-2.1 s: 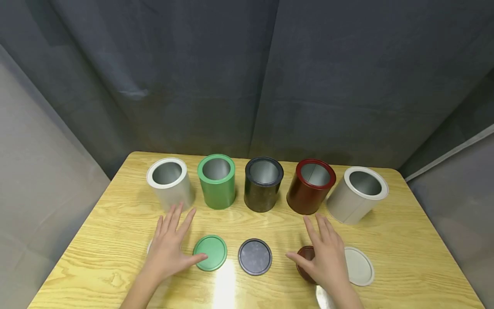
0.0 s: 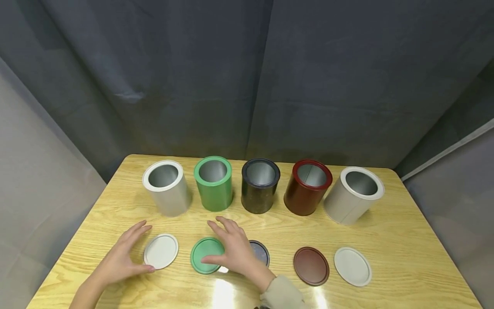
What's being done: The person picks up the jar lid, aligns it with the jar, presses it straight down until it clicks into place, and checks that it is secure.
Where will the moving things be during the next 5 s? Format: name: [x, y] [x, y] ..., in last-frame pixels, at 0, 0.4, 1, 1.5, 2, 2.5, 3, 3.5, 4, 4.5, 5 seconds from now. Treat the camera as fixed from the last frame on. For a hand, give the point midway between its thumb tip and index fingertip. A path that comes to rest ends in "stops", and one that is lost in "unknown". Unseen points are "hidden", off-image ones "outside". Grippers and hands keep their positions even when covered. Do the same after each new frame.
white round lid: [161, 251] [161, 251] [161, 251] [161, 251] [161, 251] [161, 252] [162, 251] [160, 247] [160, 242] [159, 234] [159, 226]
left hand: [164, 245] [161, 245] [160, 247] [162, 251] [163, 251] [165, 250] [165, 249] [163, 245] [163, 241] [162, 234] [159, 226]
right hand: [213, 238] [204, 240] [190, 243] [185, 247] [184, 251] [181, 248] [181, 246] [180, 242] [178, 238] [176, 232] [177, 224]

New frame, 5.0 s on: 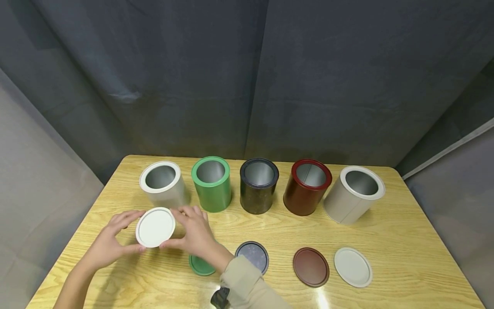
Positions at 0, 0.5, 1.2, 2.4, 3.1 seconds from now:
white round lid: [156, 227] [155, 219] [154, 204] [154, 182] [155, 175]
left hand: [157, 228] [155, 221] [155, 206] [155, 185] [156, 177]
right hand: [174, 226] [174, 218] [173, 203] [173, 181] [173, 175]

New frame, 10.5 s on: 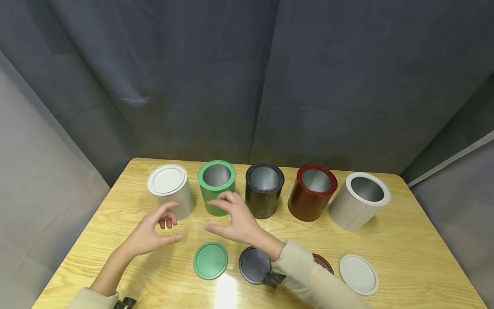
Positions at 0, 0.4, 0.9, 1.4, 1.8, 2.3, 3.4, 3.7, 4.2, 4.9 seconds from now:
left hand: [190, 219] [199, 229] [206, 239] [209, 245] [210, 249] [210, 253] stops
right hand: [215, 213] [222, 219] [226, 237] [227, 248] [226, 251] stops

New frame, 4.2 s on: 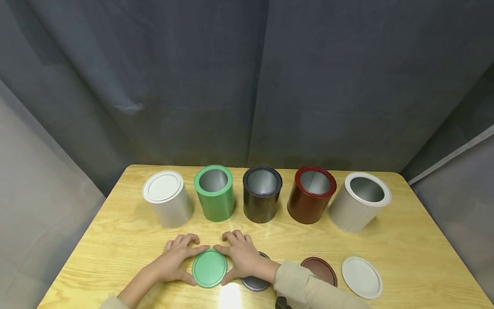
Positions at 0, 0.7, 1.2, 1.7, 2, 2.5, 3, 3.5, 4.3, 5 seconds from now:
green round lid: [210, 268] [210, 268] [211, 266] [211, 259] [212, 256] [210, 247] [208, 243] [212, 241] [209, 229] [209, 210]
left hand: [213, 262] [212, 259] [212, 257] [212, 254] [210, 251] [207, 243] [204, 241] [207, 238] [203, 228] [204, 210]
right hand: [224, 262] [225, 259] [226, 257] [227, 253] [227, 250] [226, 243] [224, 239] [226, 237] [226, 225] [227, 207]

